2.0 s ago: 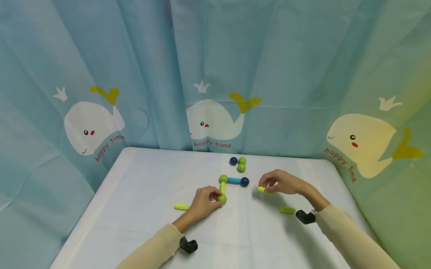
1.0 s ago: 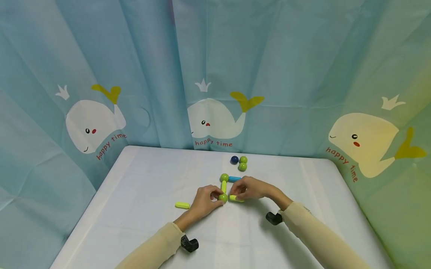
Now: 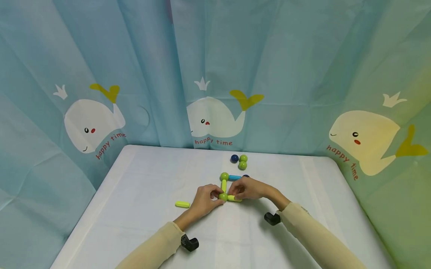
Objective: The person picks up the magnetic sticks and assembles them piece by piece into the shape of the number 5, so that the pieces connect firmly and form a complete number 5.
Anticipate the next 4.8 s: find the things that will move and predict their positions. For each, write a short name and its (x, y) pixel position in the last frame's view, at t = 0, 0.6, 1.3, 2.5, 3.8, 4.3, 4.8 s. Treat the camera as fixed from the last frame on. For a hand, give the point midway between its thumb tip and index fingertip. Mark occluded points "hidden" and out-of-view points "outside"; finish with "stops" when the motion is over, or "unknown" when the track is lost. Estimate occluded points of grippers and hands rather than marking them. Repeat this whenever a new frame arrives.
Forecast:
green magnetic ball: (242, 165) (242, 165) (242, 165) (243, 166) (247, 166) (254, 168) (258, 176)
right hand: (241, 197) (243, 192) (248, 169) (251, 165) (255, 165) (263, 168) (267, 177)

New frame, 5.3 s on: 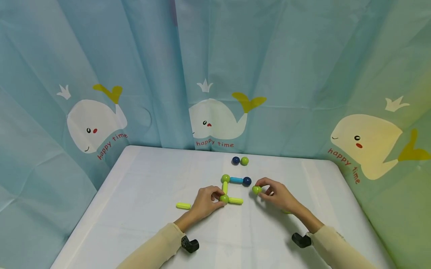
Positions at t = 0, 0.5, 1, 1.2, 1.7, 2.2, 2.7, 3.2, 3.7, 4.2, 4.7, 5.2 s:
magnetic stick-and-ball assembly: (225, 188) (225, 187) (225, 188) (225, 188) (225, 188) (225, 188) (225, 188) (226, 186) (227, 182) (228, 179) stops
lime green magnetic stick: (236, 201) (236, 201) (236, 201) (236, 201) (236, 201) (236, 201) (236, 200) (237, 198) (238, 194) (238, 191) stops
green magnetic ball: (257, 191) (252, 199) (250, 202) (250, 202) (249, 202) (247, 202) (248, 202) (248, 200) (250, 196) (250, 193) stops
left hand: (234, 199) (233, 199) (233, 199) (233, 199) (233, 199) (234, 200) (234, 200) (234, 197) (237, 193) (237, 190) stops
right hand: (266, 191) (261, 199) (259, 202) (259, 203) (258, 203) (257, 203) (263, 198) (288, 198) (295, 209) (294, 212) (294, 210) (295, 202)

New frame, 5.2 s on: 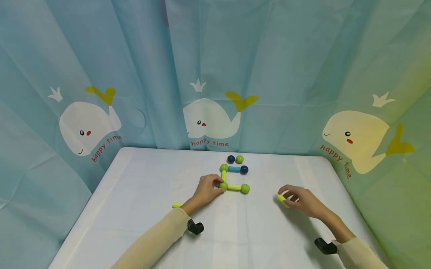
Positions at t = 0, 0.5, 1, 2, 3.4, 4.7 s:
lime green magnetic stick: (283, 200) (279, 200) (265, 199) (248, 198) stops
right hand: (289, 198) (285, 198) (270, 197) (255, 195) (254, 197) (258, 173)

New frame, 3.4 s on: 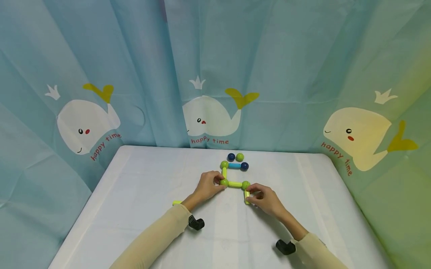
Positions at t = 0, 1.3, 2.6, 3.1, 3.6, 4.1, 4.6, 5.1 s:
green magnetic ball: (240, 157) (240, 157) (240, 157) (240, 157) (241, 157) (247, 158) (254, 169) (256, 190)
right hand: (255, 195) (259, 171) (248, 154) (247, 156) (248, 156) (254, 159) (262, 170) (264, 191)

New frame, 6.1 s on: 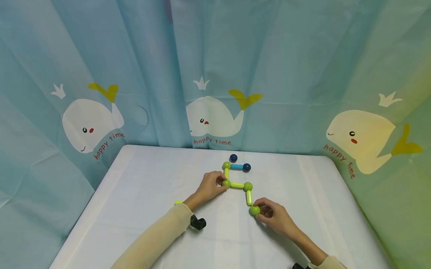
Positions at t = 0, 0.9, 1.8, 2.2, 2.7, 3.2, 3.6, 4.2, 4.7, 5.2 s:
left hand: (235, 184) (238, 185) (257, 198) (259, 202) (260, 203) (260, 201) (259, 200) (258, 199) (249, 189) (222, 190)

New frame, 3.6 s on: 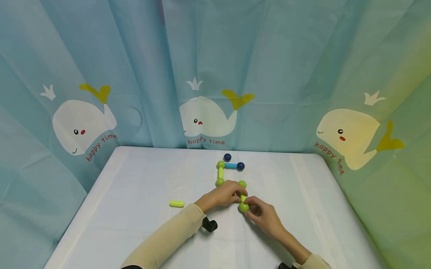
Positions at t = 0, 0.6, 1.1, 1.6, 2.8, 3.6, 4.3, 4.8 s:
lime green magnetic stick: (176, 204) (176, 204) (176, 204) (176, 204) (177, 203) (187, 202) (213, 201) (227, 204)
left hand: (253, 198) (252, 197) (243, 187) (216, 189) (188, 205) (198, 204) (225, 203) (239, 206)

